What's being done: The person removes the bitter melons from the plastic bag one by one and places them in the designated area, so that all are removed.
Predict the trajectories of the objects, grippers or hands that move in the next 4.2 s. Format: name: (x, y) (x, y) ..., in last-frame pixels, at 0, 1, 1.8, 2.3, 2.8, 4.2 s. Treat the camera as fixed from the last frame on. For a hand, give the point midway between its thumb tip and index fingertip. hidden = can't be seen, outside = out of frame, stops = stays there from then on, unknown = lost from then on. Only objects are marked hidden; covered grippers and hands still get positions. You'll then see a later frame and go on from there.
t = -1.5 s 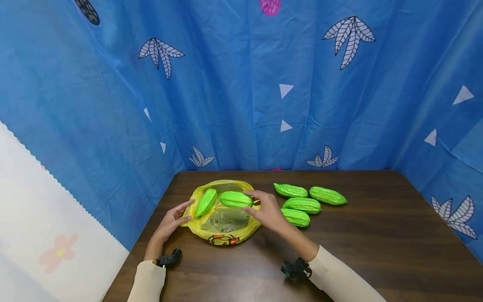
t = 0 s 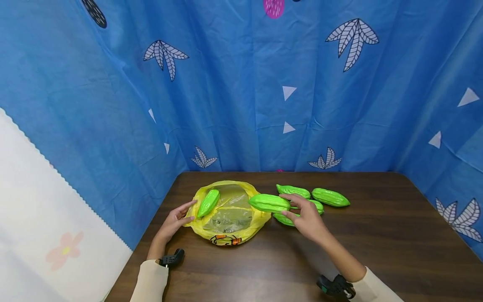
green bitter melon: (269, 203) (294, 205) (311, 205) (322, 204) (331, 206) (348, 212)
right hand: (280, 206) (306, 208) (325, 208) (336, 207) (345, 208) (363, 214)

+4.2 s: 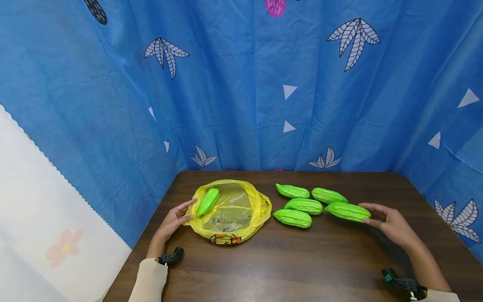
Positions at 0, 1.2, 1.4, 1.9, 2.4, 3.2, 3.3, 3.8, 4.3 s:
right hand: (363, 213) (358, 216) (358, 215) (355, 215) (354, 215) (359, 209) (358, 207) (345, 198) (317, 195)

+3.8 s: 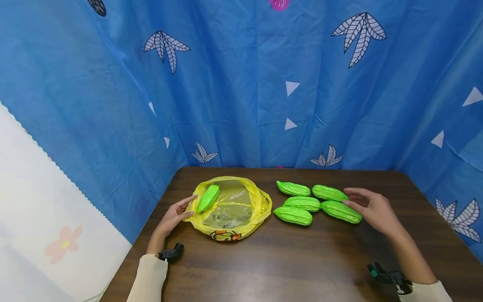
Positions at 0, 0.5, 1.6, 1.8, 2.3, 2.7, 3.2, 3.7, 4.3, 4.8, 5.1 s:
right hand: (346, 197) (318, 193) (264, 199) (256, 199) (237, 203) (228, 203) (219, 200) (216, 200) (211, 199) (207, 196) (207, 197)

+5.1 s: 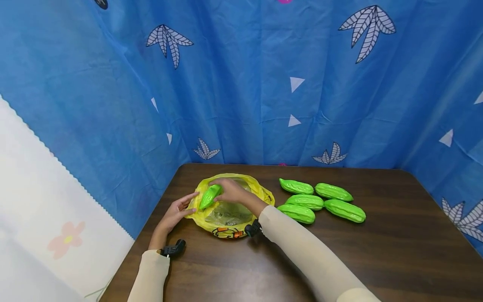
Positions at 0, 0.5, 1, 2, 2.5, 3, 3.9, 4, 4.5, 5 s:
green bitter melon: (210, 196) (209, 197) (210, 198) (210, 198) (209, 196) (209, 196) (216, 195) (218, 195) (225, 193) (228, 193)
right hand: (209, 194) (209, 195) (213, 196) (215, 196) (214, 196) (214, 196) (224, 196) (226, 195) (232, 194) (236, 194)

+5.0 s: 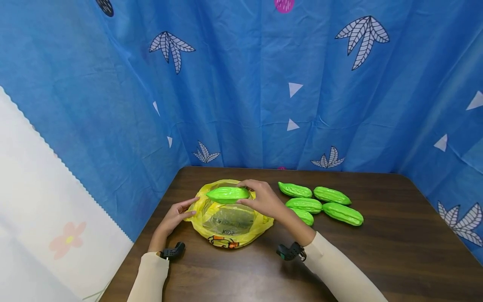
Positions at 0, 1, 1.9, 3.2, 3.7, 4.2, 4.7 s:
green bitter melon: (228, 195) (239, 192) (249, 192) (280, 198) (294, 205) (308, 213) (321, 222)
right hand: (235, 196) (247, 194) (257, 194) (289, 201) (304, 209) (318, 218) (330, 227)

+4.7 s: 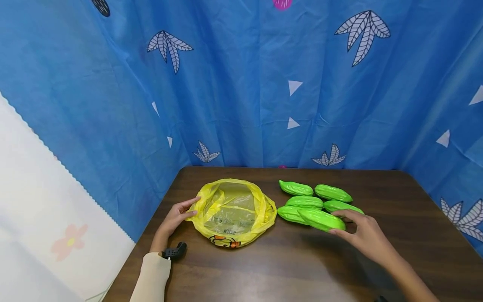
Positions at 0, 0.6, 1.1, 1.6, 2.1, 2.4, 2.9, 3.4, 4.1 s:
green bitter melon: (322, 221) (336, 228) (343, 231) stops
right hand: (332, 226) (346, 234) (353, 237) (352, 237) (352, 236) (351, 234) stops

